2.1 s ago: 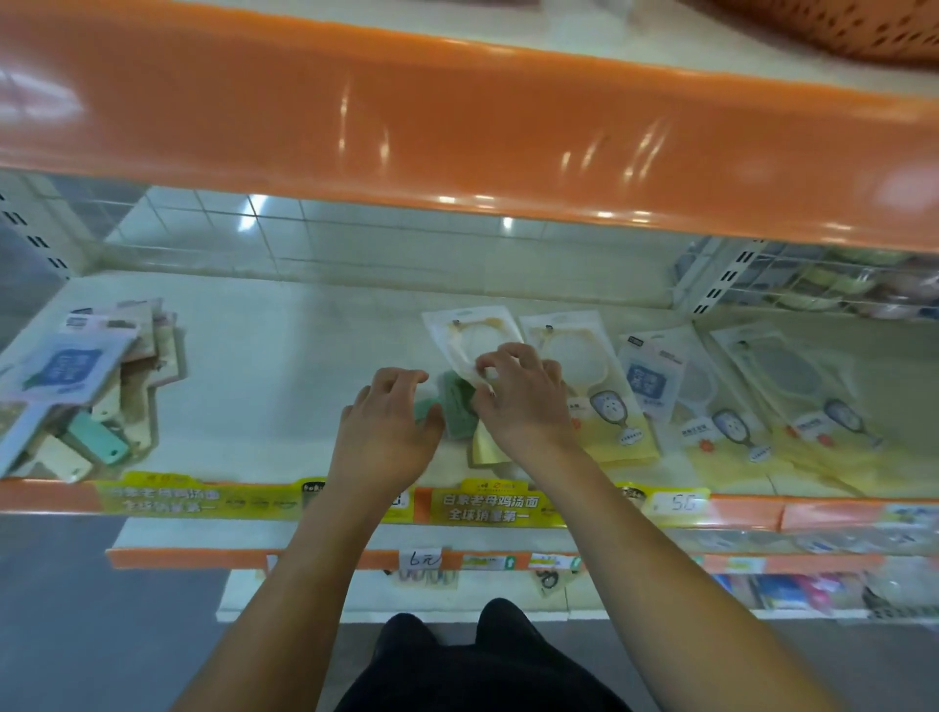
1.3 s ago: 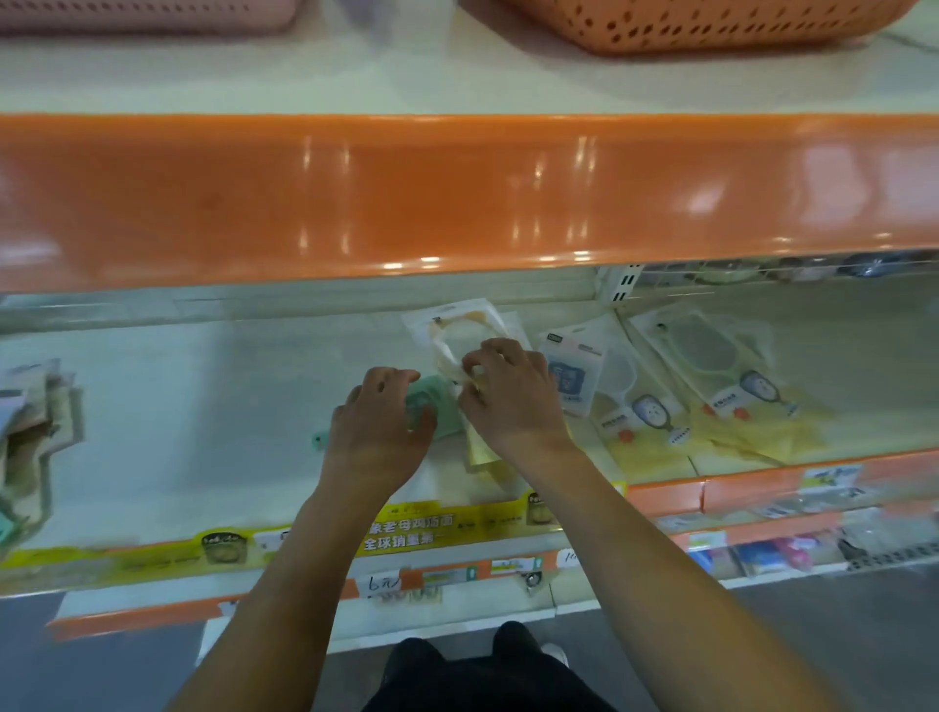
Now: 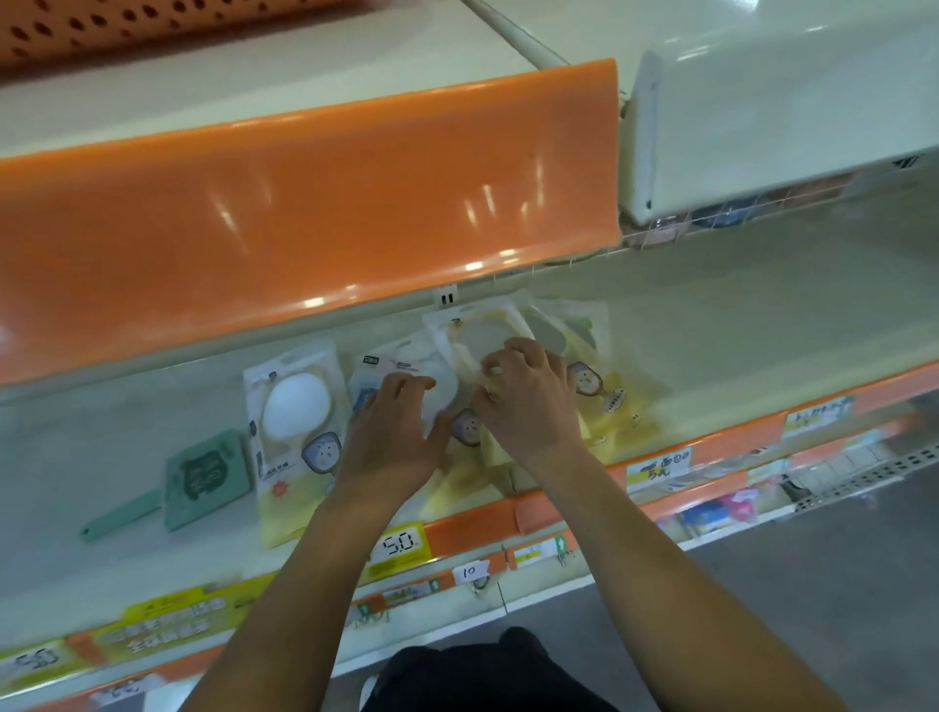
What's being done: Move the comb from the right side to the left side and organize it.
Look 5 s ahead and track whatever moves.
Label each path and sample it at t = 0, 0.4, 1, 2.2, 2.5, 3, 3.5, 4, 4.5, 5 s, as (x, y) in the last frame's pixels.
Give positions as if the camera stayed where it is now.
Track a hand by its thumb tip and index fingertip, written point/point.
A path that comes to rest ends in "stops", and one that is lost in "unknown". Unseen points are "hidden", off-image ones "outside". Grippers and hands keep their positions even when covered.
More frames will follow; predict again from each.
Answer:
yellow packaged oval mirror: (301, 440) (301, 440) (301, 440) (301, 440) (283, 437) (301, 437) (304, 450) (291, 445) (321, 449) (429, 416)
left hand: (445, 410)/(431, 382) (418, 417)/(404, 393) (317, 440)/(304, 407) (158, 500)/(158, 470) (161, 497)/(160, 466) (212, 484)/(201, 452) (232, 506)/(217, 478) (223, 489)/(212, 460) (253, 481)/(255, 445) (362, 455)/(362, 423)
right hand: (479, 391)/(486, 368) (463, 407)/(477, 373) (375, 392)/(389, 345) (237, 480)/(281, 416) (242, 496)/(275, 429) (274, 470)/(290, 430) (290, 466)/(292, 441) (276, 463)/(278, 437) (288, 474)/(304, 454) (398, 450)/(406, 432)

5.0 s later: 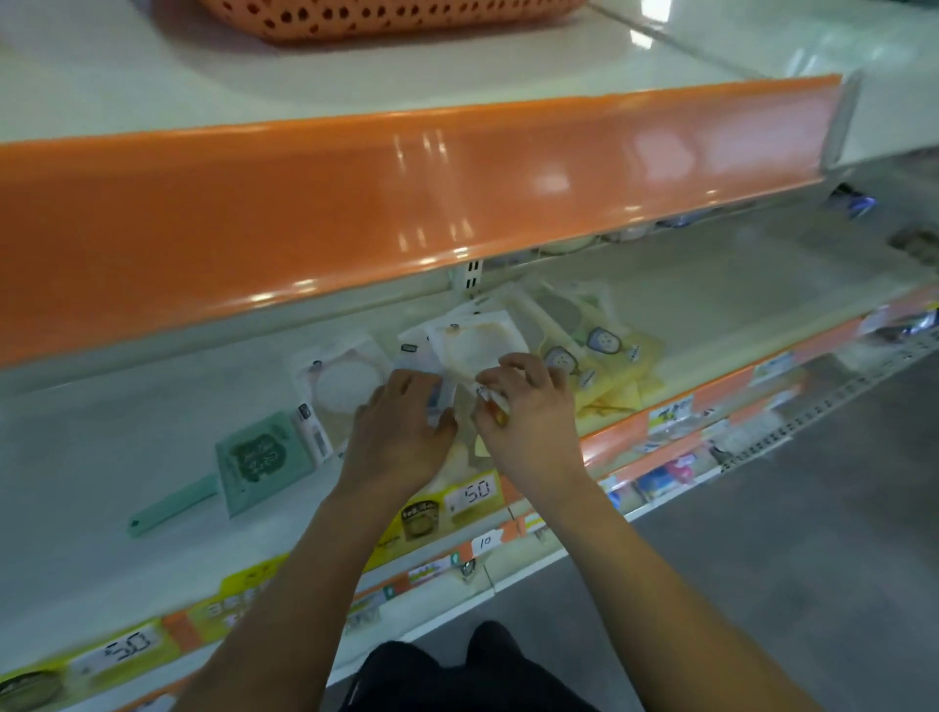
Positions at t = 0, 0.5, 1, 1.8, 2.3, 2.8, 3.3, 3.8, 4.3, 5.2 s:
yellow packaged oval mirror: (491, 379) (542, 355) stops
green square hand mirror with comb: (249, 470) (249, 470) (249, 470) (249, 470) (240, 469) (222, 479) (183, 499) (32, 545) outside outside
left hand: (447, 412)/(438, 386) (475, 397)/(459, 370) (464, 402)/(448, 379) (285, 504)/(252, 487) (179, 507)/(160, 485) (116, 528)/(103, 502) (76, 567)/(51, 545) outside outside outside
right hand: (484, 403)/(483, 390) (533, 376)/(535, 364) (505, 372)/(514, 345) (320, 465)/(314, 426) (236, 501)/(234, 424) (209, 527)/(215, 436) (171, 549)/(174, 456) (21, 602)/(18, 504) outside outside

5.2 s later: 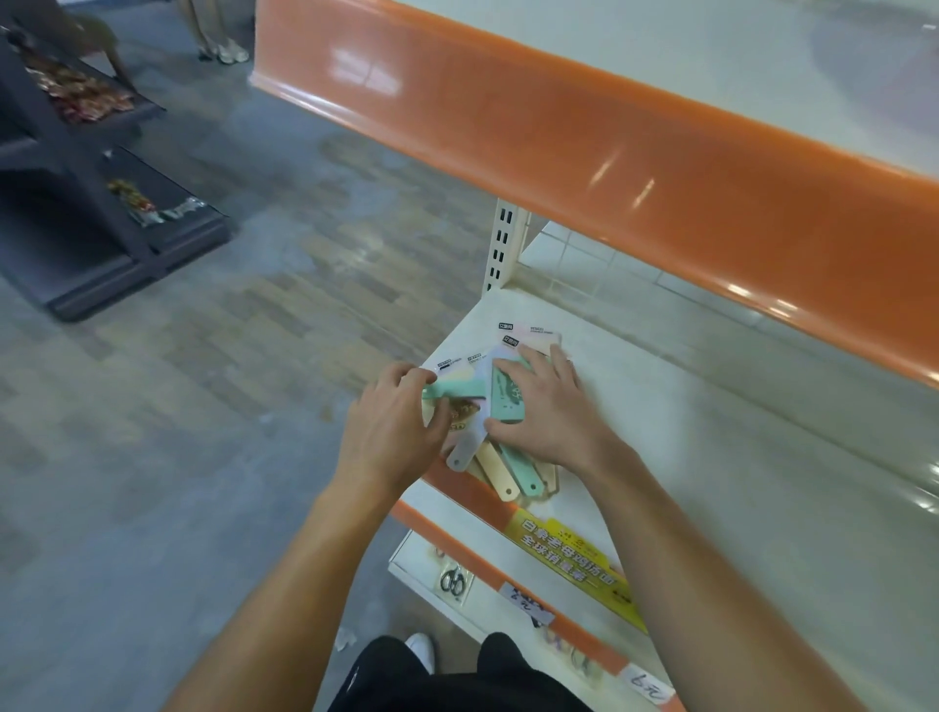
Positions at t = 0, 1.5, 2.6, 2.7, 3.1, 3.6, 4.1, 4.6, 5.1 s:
lavender packaged square mirror with comb: outside outside outside outside outside outside outside (930, 637) (684, 524)
left hand: (441, 396)/(431, 377) outside outside outside outside outside outside (890, 711)/(851, 645) (621, 581)/(599, 536)
right hand: (486, 417)/(498, 354) outside outside outside outside outside outside (933, 695)/outside (670, 576)/(677, 530)

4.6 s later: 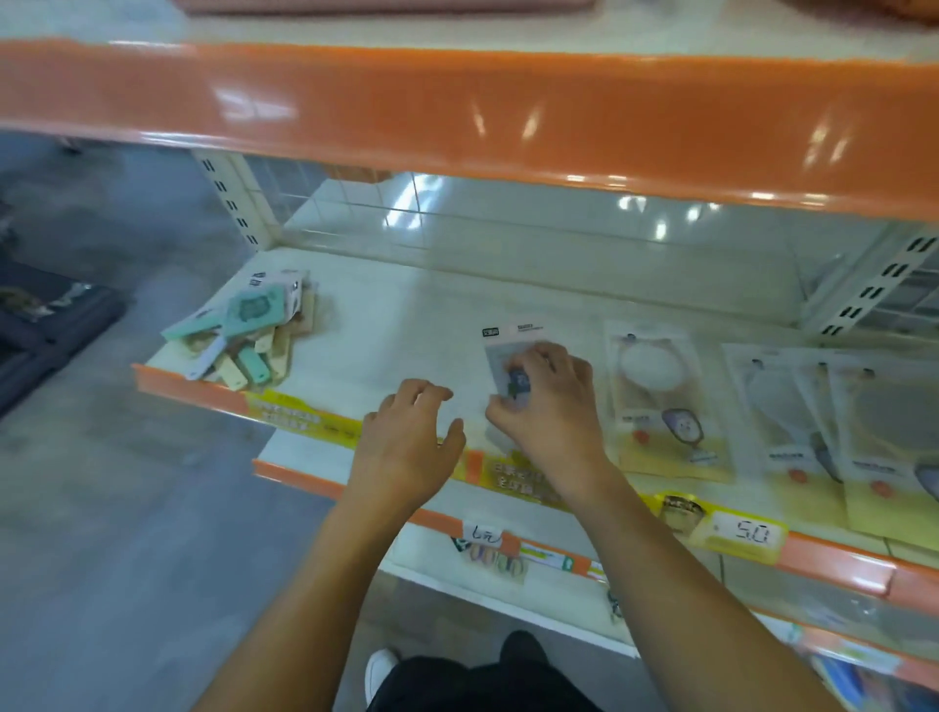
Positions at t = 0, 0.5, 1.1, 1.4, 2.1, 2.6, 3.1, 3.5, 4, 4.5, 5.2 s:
lavender packaged square mirror with comb: (519, 374) (344, 357) (241, 352) (221, 334) (231, 294) (253, 287) (250, 285) (258, 285) stops
left hand: (458, 419)/(447, 392) (274, 400)/(271, 380) (172, 401)/(172, 382) (165, 390)/(160, 376) (152, 332)/(152, 320) (150, 325)/(156, 313) (163, 319)/(169, 303) (198, 323)/(213, 305) (293, 354)/(310, 334) (476, 438)/(489, 414) (577, 454)/(582, 427)
right hand: (497, 403)/(514, 378) (314, 387)/(335, 361) (213, 377)/(229, 350) (195, 360)/(208, 335) (199, 309)/(216, 291) (214, 296)/(239, 280) (210, 294)/(237, 277) (233, 301)/(253, 285) (348, 367)/(365, 352) (534, 447)/(551, 435) (625, 471)/(658, 452)

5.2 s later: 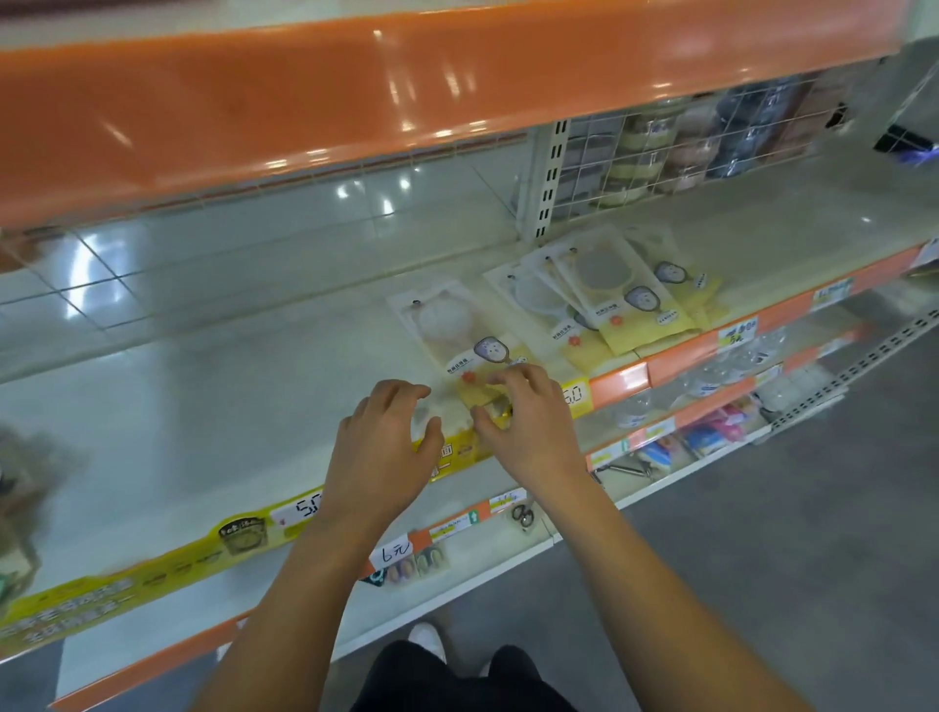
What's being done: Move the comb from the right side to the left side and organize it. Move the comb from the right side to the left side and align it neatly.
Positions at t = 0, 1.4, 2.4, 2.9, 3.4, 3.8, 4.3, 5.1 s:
yellow packaged oval mirror: (464, 341) (464, 332) (597, 285) (592, 297) stops
left hand: (433, 420)/(424, 396) (438, 342)/(429, 325) (566, 313)/(549, 296) (578, 308)/(545, 294) (554, 375)/(520, 356) (487, 472)/(445, 450) outside outside
right hand: (475, 409)/(489, 379) (457, 348)/(466, 329) (598, 294)/(599, 277) (589, 305)/(591, 276) (580, 345)/(564, 323) (508, 444)/(485, 420) outside/(204, 669) outside

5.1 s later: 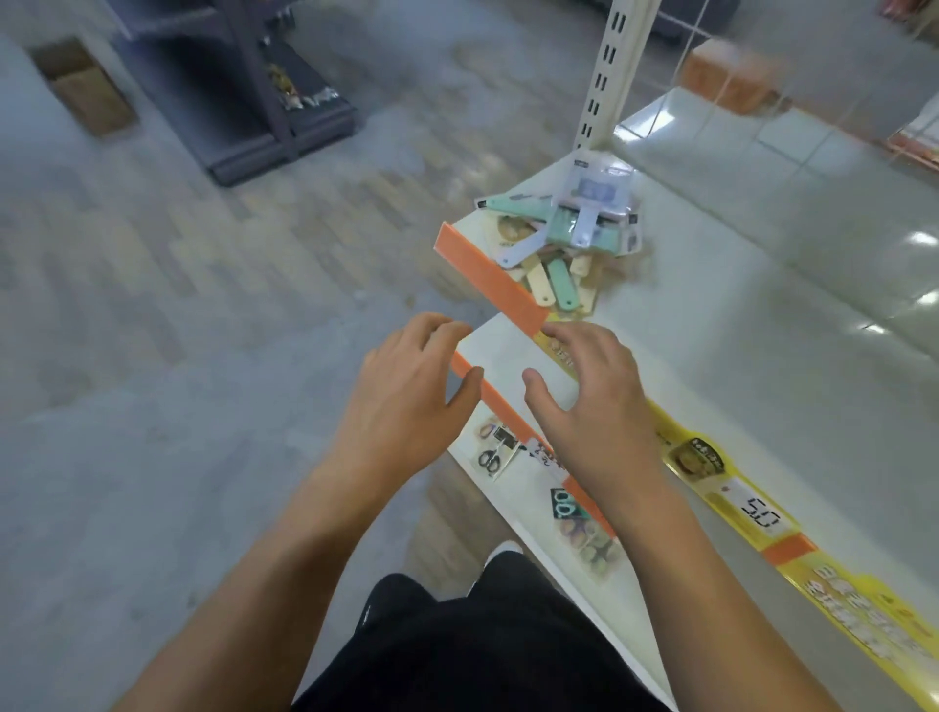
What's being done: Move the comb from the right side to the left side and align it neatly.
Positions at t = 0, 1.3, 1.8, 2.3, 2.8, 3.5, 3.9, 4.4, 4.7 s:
lavender packaged square mirror with comb: (596, 191) (588, 190) (592, 196) (654, 218) (764, 334) (854, 423) (831, 413) (820, 419) (818, 421)
left hand: (477, 367)/(466, 331) (532, 201)/(530, 174) (531, 183)/(534, 177) (566, 211)/(578, 199) (672, 296)/(685, 282) (790, 401)/(793, 373) (770, 386)/(767, 362) (805, 409)/(811, 397) (804, 417)/(799, 416)
right hand: (533, 372)/(543, 329) (559, 189)/(585, 171) (556, 196)/(582, 186) (612, 216)/(639, 207) (720, 320)/(745, 326) (830, 424)/(854, 417) (802, 410)/(828, 404) (850, 458)/(843, 435) (851, 454)/(839, 440)

